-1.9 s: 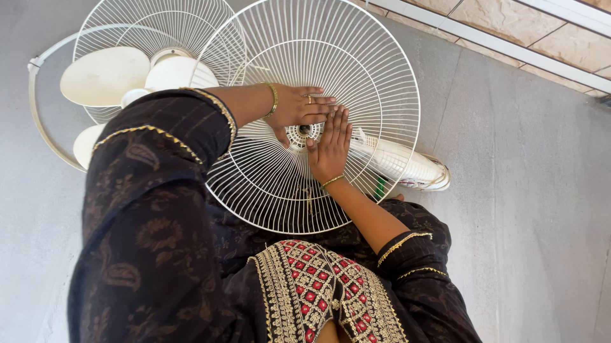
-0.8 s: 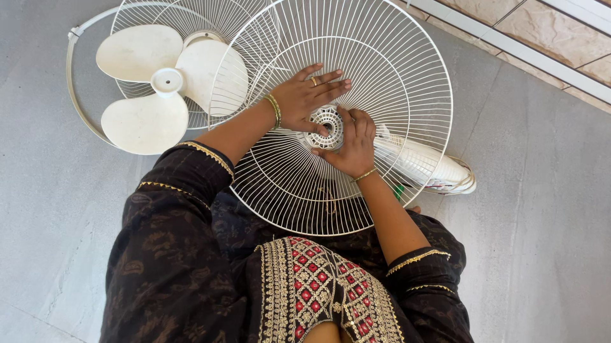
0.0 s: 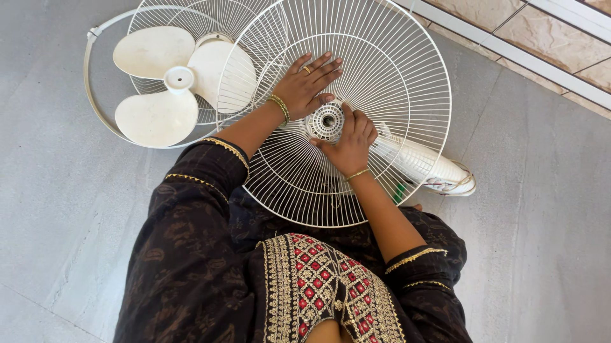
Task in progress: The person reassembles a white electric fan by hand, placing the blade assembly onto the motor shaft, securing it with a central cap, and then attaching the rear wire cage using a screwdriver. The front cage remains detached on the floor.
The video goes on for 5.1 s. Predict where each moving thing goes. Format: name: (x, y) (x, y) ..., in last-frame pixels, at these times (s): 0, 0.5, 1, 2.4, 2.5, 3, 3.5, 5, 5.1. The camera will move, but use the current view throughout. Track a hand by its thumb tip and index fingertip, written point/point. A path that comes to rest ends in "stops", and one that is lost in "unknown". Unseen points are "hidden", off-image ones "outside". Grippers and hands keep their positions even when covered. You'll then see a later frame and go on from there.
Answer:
white wire rear fan cage: (332, 112) (333, 105) (332, 105) (322, 123) (322, 123) (328, 115) (321, 120) (310, 119) (312, 120)
white fan body with motor: (418, 162) (418, 162) (418, 162) (389, 168) (387, 167) (372, 168) (365, 178) (343, 182) (343, 182)
white three-blade fan propeller: (179, 79) (179, 79) (179, 79) (179, 79) (179, 79) (179, 79) (179, 79) (179, 79) (166, 88)
left hand: (333, 98)/(339, 70) (333, 95)/(338, 68) (325, 84)/(332, 66) (327, 81)/(332, 73) (326, 79)/(332, 73) (318, 79)/(323, 64) (307, 96)/(307, 72) (131, 144)/(101, 152) (128, 147)/(118, 155)
right hand: (310, 142)/(347, 106) (319, 140)/(350, 116) (315, 140)/(349, 118) (409, 156)/(421, 166) (402, 155)/(413, 163) (396, 162)/(402, 181) (401, 166)/(405, 177) (324, 167)/(335, 137) (324, 168)/(336, 136)

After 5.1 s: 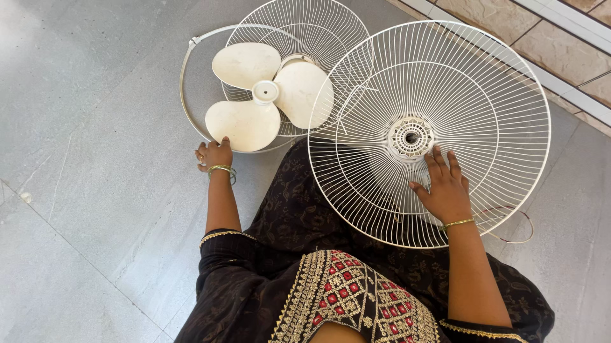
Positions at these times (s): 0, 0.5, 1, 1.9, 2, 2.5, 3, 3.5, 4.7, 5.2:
white wire rear fan cage: (427, 135) (426, 139) (437, 144) stops
white three-blade fan propeller: (265, 92) (258, 72) outside (417, 186) (414, 184) (411, 154) (411, 152) (415, 154) (419, 148) (417, 147)
left hand: (227, 139)/(216, 145) (213, 118)/(211, 119) (192, 106)/(190, 98) (309, 148)/(312, 142) (305, 146)/(309, 140) (304, 130)/(304, 125) (306, 130)/(306, 120) (303, 133)/(302, 122) (304, 123)/(303, 109) (305, 127)/(297, 110)
right hand: (411, 184)/(428, 155) (408, 184)/(425, 155) (427, 175)/(443, 148) (467, 189)/(465, 186) (463, 203)/(464, 201) (469, 183)/(476, 176) (464, 180)/(472, 175) (471, 184)/(482, 179) (474, 181)/(501, 171) (478, 185)/(495, 172)

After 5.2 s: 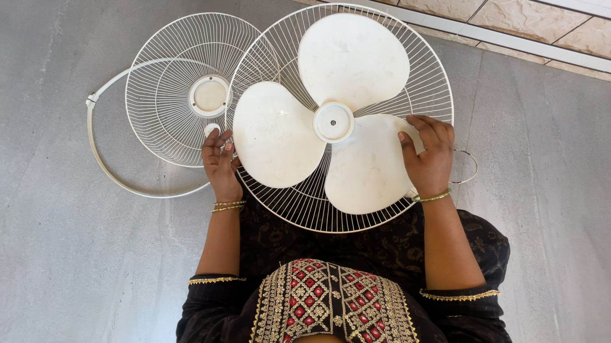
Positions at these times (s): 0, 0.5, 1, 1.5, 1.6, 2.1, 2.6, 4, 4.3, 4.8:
left hand: (230, 143)/(217, 130) (220, 155)/(203, 139) (218, 154)/(207, 137) (218, 154)/(209, 137) (218, 154)/(209, 137) (220, 152)/(211, 137) (228, 149)/(213, 132) outside/(581, 281) outside/(549, 276) outside/(487, 296)
right hand: (402, 135)/(409, 118) (353, 179)/(359, 177) (369, 157)/(369, 147) (374, 150)/(383, 127) (366, 159)/(374, 138) (344, 179)/(342, 157) (357, 160)/(360, 140) (380, 145)/(384, 131) (377, 149)/(381, 133) (374, 152)/(378, 136)

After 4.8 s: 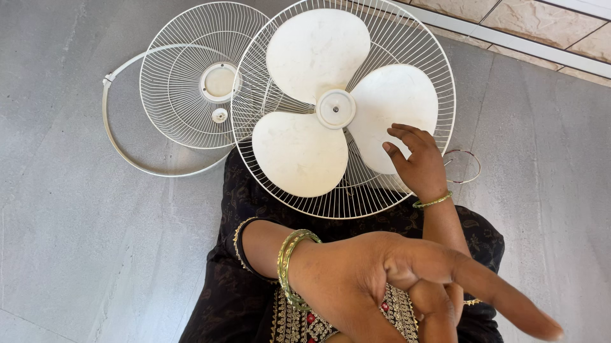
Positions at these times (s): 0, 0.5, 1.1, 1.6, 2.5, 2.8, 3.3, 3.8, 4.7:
white three-blade fan propeller: (335, 109) (335, 109) (335, 109) (335, 109) (335, 109) (335, 109) (376, 126) stops
small white blade cap: (220, 115) (220, 115) (220, 115) (217, 113) (358, 86) (379, 112) (392, 116) stops
left hand: outside/(493, 289) (236, 114)/(203, 71) (226, 121)/(202, 109) (235, 128)/(223, 116) (351, 97)/(345, 76) (375, 128)/(366, 101) (357, 131)/(348, 133) (358, 137)/(346, 139) (361, 135)/(345, 141)
right hand: (384, 146)/(389, 131) (378, 150)/(381, 134) (368, 158)/(370, 143) (366, 158)/(368, 143) (390, 135)/(392, 116) (376, 137)/(378, 116) (381, 139)/(385, 120) (379, 143)/(381, 124) (388, 137)/(392, 122)

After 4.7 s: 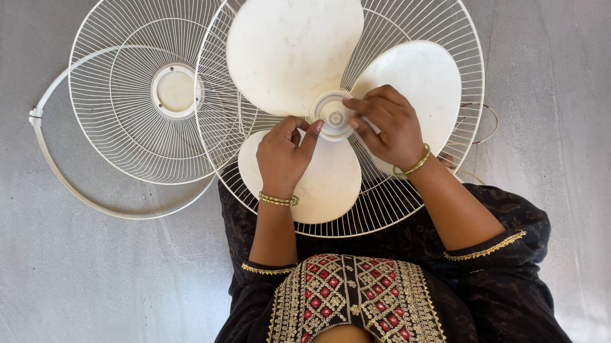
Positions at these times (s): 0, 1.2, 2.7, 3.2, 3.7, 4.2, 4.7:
left hand: (321, 125)/(307, 134) (310, 115)/(314, 113) (300, 113)/(311, 109) (301, 113)/(310, 110) (302, 114)/(312, 113) (315, 116)/(316, 107) (306, 110)/(315, 106)
right hand: (348, 122)/(348, 105) (372, 111)/(355, 93) (341, 137)/(332, 102) (347, 126)/(339, 96) (347, 131)/(338, 99) (323, 132)/(341, 104) (326, 132)/(337, 100)

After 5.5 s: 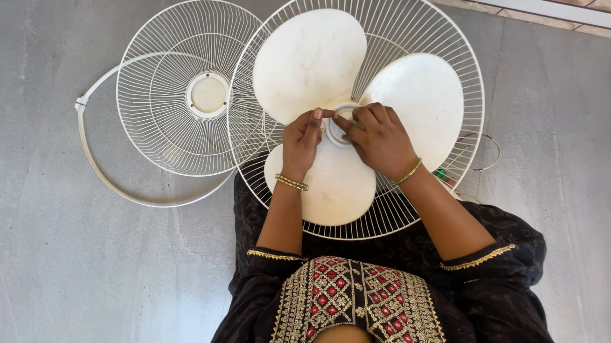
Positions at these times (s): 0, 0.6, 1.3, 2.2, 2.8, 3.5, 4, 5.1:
white wire rear fan cage: (355, 111) (355, 111) (362, 116) (367, 114) (357, 86) (331, 68) (320, 58) (326, 55)
white fan body with motor: (432, 189) (432, 189) (432, 189) (422, 162) (439, 158) (431, 140) (447, 126) (445, 128)
white three-blade fan propeller: (346, 125) (351, 126) (382, 134) stops
small white blade cap: (346, 124) (351, 126) (387, 138) stops
left hand: (317, 109)/(333, 115) (320, 114)/(334, 116) (285, 155)/(255, 148) (292, 160)/(265, 149) (286, 122)/(265, 107) (260, 101)/(253, 89) (249, 98)/(249, 81) (240, 67)/(232, 51)
right hand: (348, 137)/(336, 113) (346, 142)/(352, 121) (479, 151)/(485, 139) (425, 170)/(440, 146) (449, 174)/(482, 150) (484, 157)/(487, 150) (512, 134)/(522, 126) (498, 153)/(525, 143)

